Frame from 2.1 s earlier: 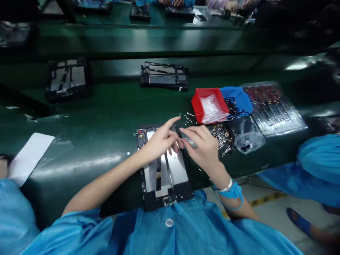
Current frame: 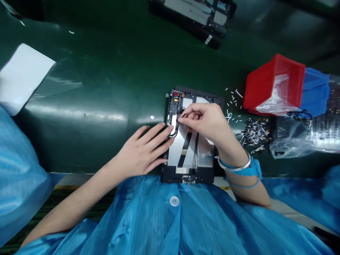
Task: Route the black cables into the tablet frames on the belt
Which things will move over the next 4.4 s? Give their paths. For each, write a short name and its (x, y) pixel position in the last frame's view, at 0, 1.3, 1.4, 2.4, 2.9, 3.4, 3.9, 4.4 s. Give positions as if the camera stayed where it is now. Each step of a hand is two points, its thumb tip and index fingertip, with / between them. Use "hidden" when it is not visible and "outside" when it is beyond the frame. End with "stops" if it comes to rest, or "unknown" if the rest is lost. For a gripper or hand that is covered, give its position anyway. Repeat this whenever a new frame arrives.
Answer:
black tablet frame with silver panels: (191, 136) (187, 136) (186, 134) outside stops
black tablet frame with silver panels: (192, 16) (192, 16) (192, 16) (192, 16) (190, 62) (189, 100) (188, 133) (188, 133)
thin black flex cable: hidden hidden hidden hidden hidden hidden (338, 113) (260, 112)
left hand: (168, 158)/(174, 139) (164, 159)/(165, 141) (169, 165)/(168, 145) outside unknown
right hand: (176, 119)/(181, 120) (209, 148)/(215, 135) (209, 149)/(213, 134) (241, 131)/(233, 127) (261, 132)/(255, 126) (315, 119)/(316, 119) (327, 125)/(317, 129) (264, 114)/(262, 114)

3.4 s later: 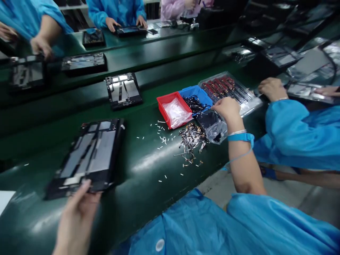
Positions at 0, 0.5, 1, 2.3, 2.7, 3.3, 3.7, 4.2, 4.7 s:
black tablet frame with silver panels: (118, 155) (135, 176) stops
thin black flex cable: hidden (176, 126) (148, 146) (140, 142) (145, 151) (133, 164) (110, 184) (114, 182) (113, 183)
metal tweezers: hidden hidden hidden (153, 155) (151, 158) (148, 163) hidden hidden hidden
right hand: (213, 108)/(214, 108) (178, 134)/(181, 135) (149, 146)/(151, 145) (143, 152)/(140, 155) (159, 138)/(154, 138) (136, 158)/(135, 164) (109, 184)/(110, 176) (114, 182)/(112, 179) (111, 179)/(115, 178)

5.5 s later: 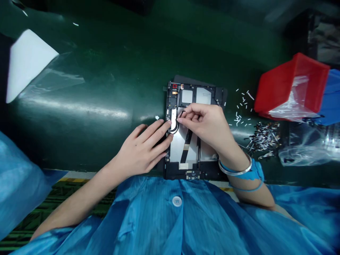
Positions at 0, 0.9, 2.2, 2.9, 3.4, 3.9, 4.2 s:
black tablet frame with silver panels: (193, 130) (193, 130) (193, 130) (204, 1) outside stops
left hand: (166, 151)/(173, 137) (173, 147)/(180, 131) (154, 147)/(156, 129) (167, 15)/outside unknown
right hand: (177, 119)/(179, 120) (192, 121)/(183, 119) (219, 143)/(222, 131) (271, 168)/(263, 166) (287, 167)/(278, 164) (276, 165)/(267, 165) (262, 169)/(255, 168)

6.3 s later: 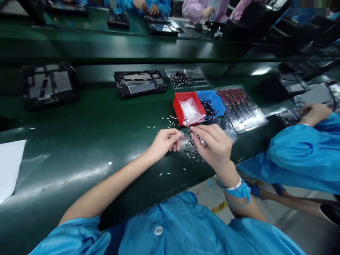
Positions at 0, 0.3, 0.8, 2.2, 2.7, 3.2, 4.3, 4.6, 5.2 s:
black tablet frame with silver panels: (140, 84) (140, 84) (140, 84) hidden hidden hidden (150, 153) stops
thin black flex cable: (185, 132) (178, 125) (171, 121) (184, 113) (184, 113) (184, 114) (128, 155) (127, 154) (129, 153)
left hand: (183, 134)/(185, 142) (176, 130)/(184, 129) (171, 124)/(172, 113) unknown
right hand: (193, 133)/(188, 132) (181, 127)/(175, 127) (177, 121)/(172, 122) (186, 118)/(178, 118) (188, 118)/(181, 118) (188, 118)/(181, 118) (131, 151)/(126, 146) (130, 147)/(131, 147) (131, 146)/(133, 147)

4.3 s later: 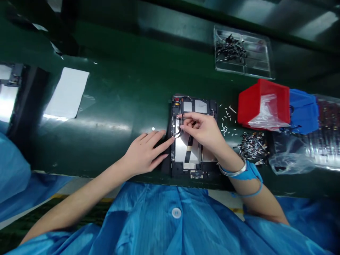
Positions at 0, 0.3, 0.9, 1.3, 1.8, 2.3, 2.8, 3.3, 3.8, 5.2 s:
black tablet frame with silver panels: (194, 139) (194, 139) (194, 139) (194, 139) (194, 139) (194, 139) (194, 139) (168, 101) hidden outside
thin black flex cable: (180, 130) (180, 128) (181, 128) (181, 124) (181, 122) (182, 121) (182, 131) (182, 131) hidden hidden
clear plastic tray: (243, 52) (243, 52) (243, 52) (243, 52) (243, 52) (243, 52) (243, 52) (243, 52) (243, 52) (197, 97)
bunch of black flex cables: (231, 49) (231, 49) (231, 49) (231, 49) (231, 49) (231, 49) (231, 49) (231, 49) (231, 49) (206, 83)
left hand: (166, 153)/(172, 139) (167, 149)/(172, 139) (172, 151)/(178, 136) (173, 153)/(182, 141) (173, 152)/(182, 142) (178, 148)/(182, 133) (168, 145)/(174, 128) (140, 123)/(133, 103) unknown
right hand: (180, 126)/(176, 119) (182, 122)/(182, 122) (180, 121)/(182, 123) (180, 121)/(181, 122) (179, 117)/(181, 119) (185, 114)/(184, 110) (217, 140)/(221, 133) (211, 135)/(200, 118) (201, 131)/(195, 126) (208, 138)/(202, 131)

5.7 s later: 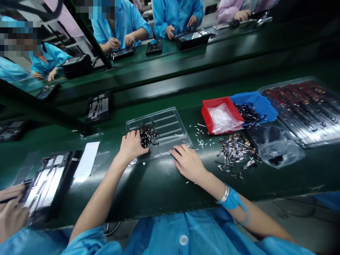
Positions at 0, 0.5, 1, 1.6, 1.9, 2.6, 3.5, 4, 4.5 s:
bunch of black flex cables: (147, 137) (149, 135) (151, 134) (150, 135) (152, 135) hidden (249, 113) stops
left hand: (146, 147)/(140, 132) (142, 141)/(140, 134) (143, 139)/(146, 128) (142, 136)/(145, 126) (149, 141)/(149, 130) unknown
right hand: (176, 158)/(170, 151) (176, 160)/(171, 153) (178, 161)/(172, 155) (177, 161)/(172, 161) (177, 161)/(173, 161) (176, 162)/(172, 161) (175, 161)/(173, 161) (171, 138)/(170, 136) (174, 134)/(173, 134)

